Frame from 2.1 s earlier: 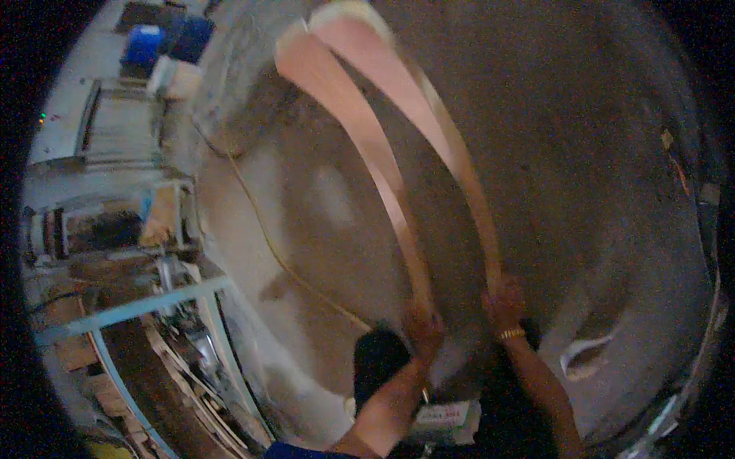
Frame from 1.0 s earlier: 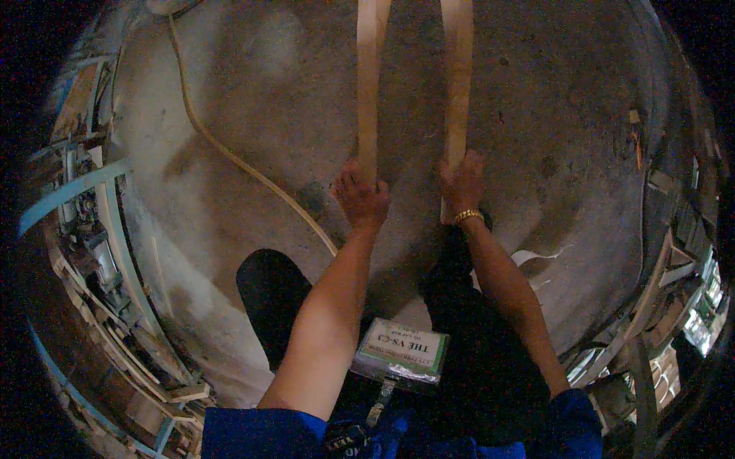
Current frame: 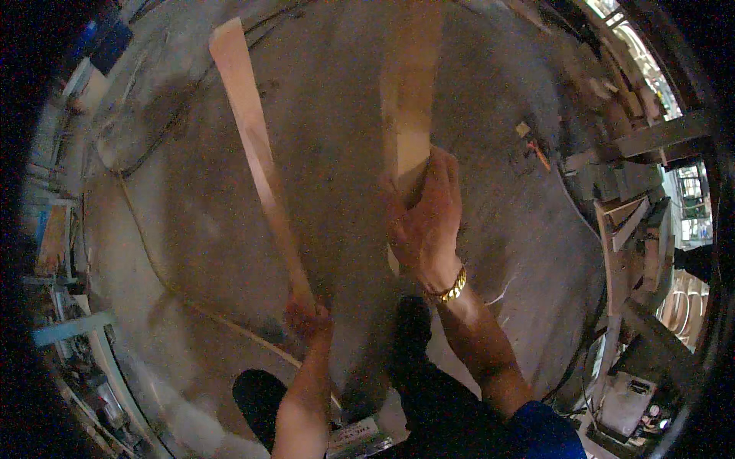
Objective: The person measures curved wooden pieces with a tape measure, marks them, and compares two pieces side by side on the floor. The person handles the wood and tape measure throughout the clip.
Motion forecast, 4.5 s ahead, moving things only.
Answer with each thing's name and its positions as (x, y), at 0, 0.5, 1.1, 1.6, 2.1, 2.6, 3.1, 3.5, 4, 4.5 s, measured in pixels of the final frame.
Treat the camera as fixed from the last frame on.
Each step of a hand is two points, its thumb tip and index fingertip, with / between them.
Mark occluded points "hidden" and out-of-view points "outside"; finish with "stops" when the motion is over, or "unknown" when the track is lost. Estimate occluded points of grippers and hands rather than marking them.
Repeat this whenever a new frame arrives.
curved wooden piece: (264, 178) (264, 177) (270, 174) (273, 176) (271, 175) (274, 174) (278, 168) stops
curved wooden piece: (411, 69) (398, 32) (353, 46) (371, 64) (371, 94) (359, 140) (345, 146) stops
left hand: (315, 304)/(289, 293) (316, 305)/(293, 293) (322, 303)/(296, 290) (321, 301)/(297, 289) (319, 302)/(293, 291) (319, 297)/(295, 288) (325, 297)/(301, 284) stops
right hand: (387, 177)/(419, 147) (374, 157)/(429, 89) (340, 177)/(370, 105) (346, 203)/(346, 141) (359, 223)/(365, 165) (367, 255)/(379, 240) (370, 258)/(383, 246) stops

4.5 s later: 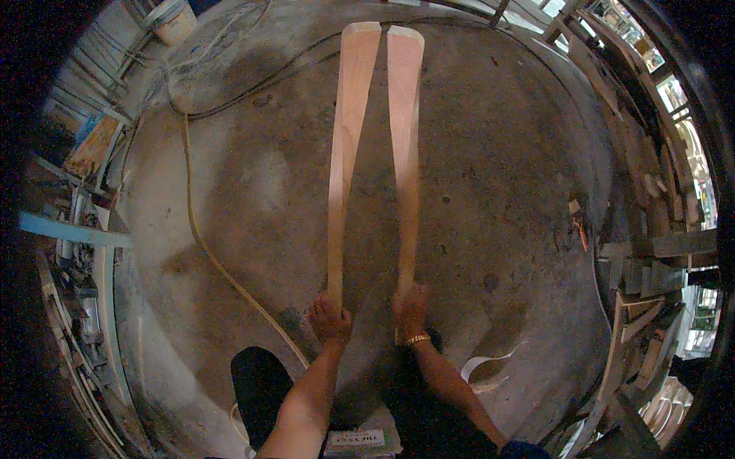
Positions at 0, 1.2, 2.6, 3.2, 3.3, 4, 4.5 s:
curved wooden piece: (340, 176) (339, 174) (344, 242) (344, 188) (345, 185) (343, 177) (344, 177)
curved wooden piece: (408, 178) (403, 174) (419, 235) (415, 185) (413, 181) stops
left hand: (343, 308)/(324, 290) (340, 307)/(324, 290) (357, 316)/(335, 296) (351, 309)/(333, 294) stops

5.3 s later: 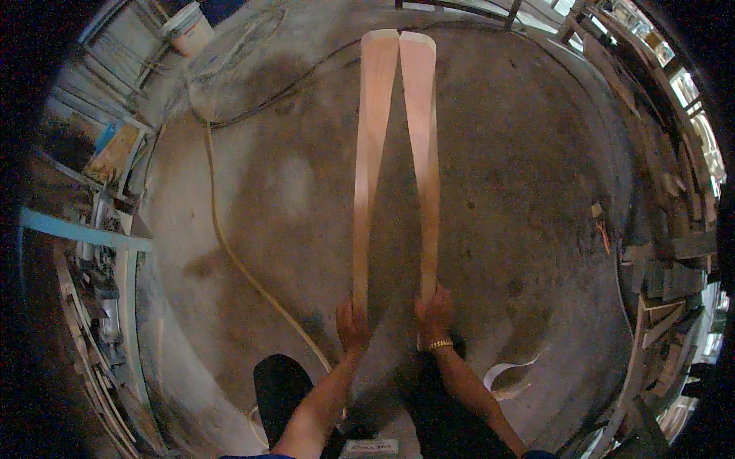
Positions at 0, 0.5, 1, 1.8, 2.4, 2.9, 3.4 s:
curved wooden piece: (365, 181) (367, 186) (365, 185) (362, 207) (369, 192) (371, 189) (364, 188)
curved wooden piece: (427, 181) (429, 183) (429, 181) (431, 205) (438, 190) (431, 194) (425, 194)
right hand: (418, 298)/(436, 284) (417, 298)/(436, 282) (417, 298)/(438, 281) (422, 306)/(426, 291) (420, 315)/(431, 296) (417, 320)/(430, 298) (412, 321)/(424, 299)

